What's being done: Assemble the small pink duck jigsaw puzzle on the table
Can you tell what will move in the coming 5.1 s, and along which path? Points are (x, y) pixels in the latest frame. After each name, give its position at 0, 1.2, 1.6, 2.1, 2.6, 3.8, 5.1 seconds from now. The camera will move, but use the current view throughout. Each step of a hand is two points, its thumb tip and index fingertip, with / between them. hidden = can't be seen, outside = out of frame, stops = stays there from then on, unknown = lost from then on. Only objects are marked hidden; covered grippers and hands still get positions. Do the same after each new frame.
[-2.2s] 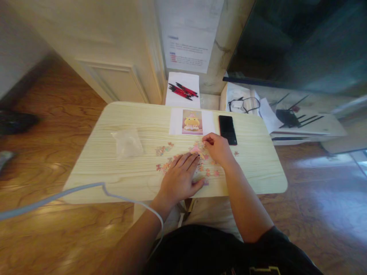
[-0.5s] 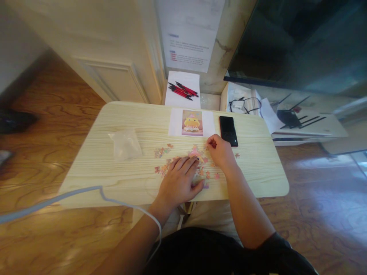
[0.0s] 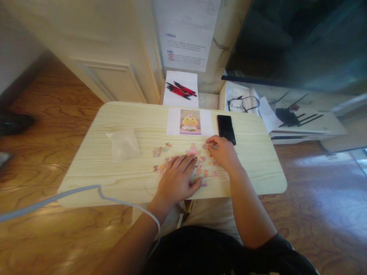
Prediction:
small pinkish puzzle piece: hidden (205, 147) (210, 148) (230, 152) (216, 144) (184, 140) (214, 147)
left hand: (201, 179)/(200, 162) (200, 176)/(199, 158) (200, 176)/(198, 159) (198, 176)/(198, 161) (198, 176)/(199, 162) (172, 161)/(175, 158) (177, 162)/(185, 151)
right hand: (210, 147)/(208, 143) (207, 148)/(203, 147) (211, 149)/(209, 147) (228, 153)/(222, 149) (217, 144)/(215, 143) (187, 142)/(183, 140) (213, 147)/(212, 147)

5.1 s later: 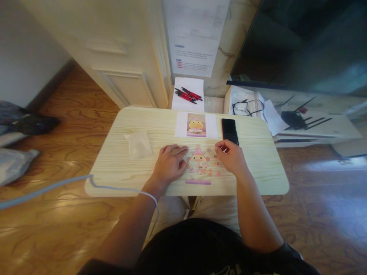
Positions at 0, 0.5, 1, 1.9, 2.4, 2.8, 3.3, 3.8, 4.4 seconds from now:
small pinkish puzzle piece: (218, 148) (239, 151) (234, 156) (237, 171) stops
small pastel puzzle piece: hidden hidden hidden hidden hidden hidden (171, 150) (167, 155) (172, 168)
left hand: (183, 161)/(191, 152) (190, 168)/(194, 161) (199, 174)/(203, 165) (174, 172)/(175, 165) (168, 176)/(171, 168) (171, 175)/(170, 159) (166, 172)/(163, 158) (163, 172)/(165, 163) (162, 171)/(164, 165)
right hand: (217, 148)/(216, 148) (239, 152)/(236, 150) (234, 156)/(231, 154) (188, 164)/(184, 160) (168, 153)/(169, 150) (170, 152)/(171, 147) (172, 151)/(171, 148) (170, 155)/(166, 155) (175, 169)/(171, 169)

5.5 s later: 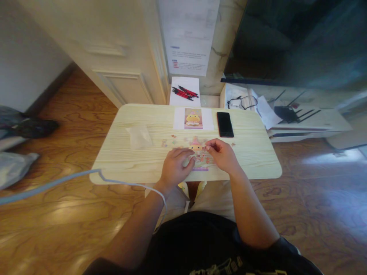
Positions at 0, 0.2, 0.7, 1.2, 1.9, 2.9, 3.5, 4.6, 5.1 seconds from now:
small pastel puzzle piece: (206, 148) (212, 149) (203, 153) (200, 157) (209, 158) (186, 160) (178, 161) hidden hidden
left hand: (195, 159)/(197, 154) (206, 172)/(209, 160) (195, 173)/(197, 163) (190, 166)/(191, 158) (186, 162)/(188, 158) (167, 156)/(171, 152) (171, 158)/(174, 153) (175, 144)/(174, 141) (172, 144)/(172, 143)
right hand: (207, 148)/(206, 147) (214, 149)/(212, 148) (204, 156)/(202, 154) (202, 157)/(202, 157) (209, 157)/(206, 157) (189, 161)/(185, 162) (182, 164)/(179, 163) (208, 160)/(202, 157) (211, 158)/(205, 155)

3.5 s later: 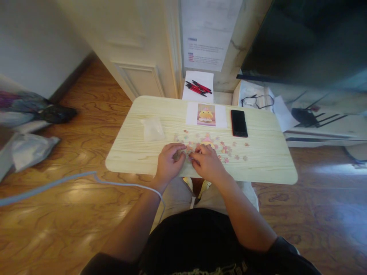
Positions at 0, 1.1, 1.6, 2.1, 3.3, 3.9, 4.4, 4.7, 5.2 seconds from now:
small beige puzzle piece: hidden hidden (184, 135) (208, 145) (216, 129) (214, 132) (219, 130) (215, 133) hidden
left hand: (184, 153)/(186, 148) (187, 139)/(186, 136) (185, 138)/(184, 137) (210, 145)/(206, 144) (209, 153)/(210, 145) (208, 156)/(210, 146) (207, 156)/(209, 146) (208, 156)/(209, 147) (187, 149)/(190, 142)
right hand: (194, 160)/(190, 158) (221, 158)/(215, 154) (224, 156)/(218, 153) (213, 147)/(210, 144) (220, 129)/(215, 130) (216, 133)/(214, 134) (220, 131)/(217, 132) (215, 133)/(214, 134) (225, 140)/(222, 140)

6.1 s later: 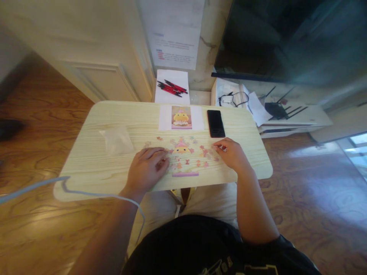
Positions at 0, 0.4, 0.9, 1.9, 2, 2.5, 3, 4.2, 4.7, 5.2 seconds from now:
small light pink puzzle piece: hidden hidden (223, 159) (203, 155) (198, 155) (181, 152) (183, 149) (178, 139) (186, 134) (210, 143)
left hand: (168, 160)/(169, 154) (202, 166)/(203, 152) (213, 166)/(214, 159) (204, 163)/(204, 156) (197, 160)/(198, 153) (178, 157)/(180, 151) (180, 154)/(184, 150) (158, 153)/(163, 145) (166, 151)/(171, 141) (169, 150)/(173, 142)
right hand: (217, 148)/(213, 147) (218, 157)/(215, 151) (224, 159)/(222, 156) (206, 155)/(204, 154) (199, 155)/(199, 153) (181, 153)/(183, 151) (183, 151)/(187, 151) (178, 139)/(178, 140) (186, 135)/(186, 135) (209, 143)/(209, 143)

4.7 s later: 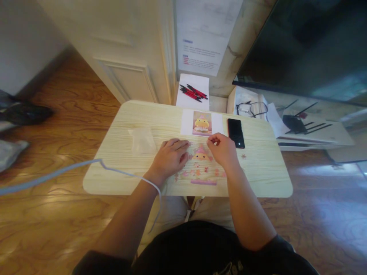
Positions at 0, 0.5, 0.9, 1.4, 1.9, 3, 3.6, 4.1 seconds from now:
purple puzzle edge strip: (204, 183) (204, 183) (204, 183) (204, 183) (201, 180) (201, 170) hidden hidden
small light pink puzzle piece: (209, 141) (231, 153) hidden hidden hidden hidden hidden hidden
left hand: (188, 155)/(192, 146) (190, 154)/(194, 147) (184, 160)/(190, 154) (199, 184)/(209, 172) (180, 181)/(188, 170) (195, 191)/(200, 179) (175, 185)/(181, 179) (178, 186)/(185, 178)
right hand: (209, 142)/(208, 142) (231, 153)/(230, 152) (221, 158)/(212, 153) (222, 169)/(214, 162) (214, 181)/(210, 179) (211, 177)/(207, 175) (186, 168)/(184, 165) (184, 164)/(184, 163)

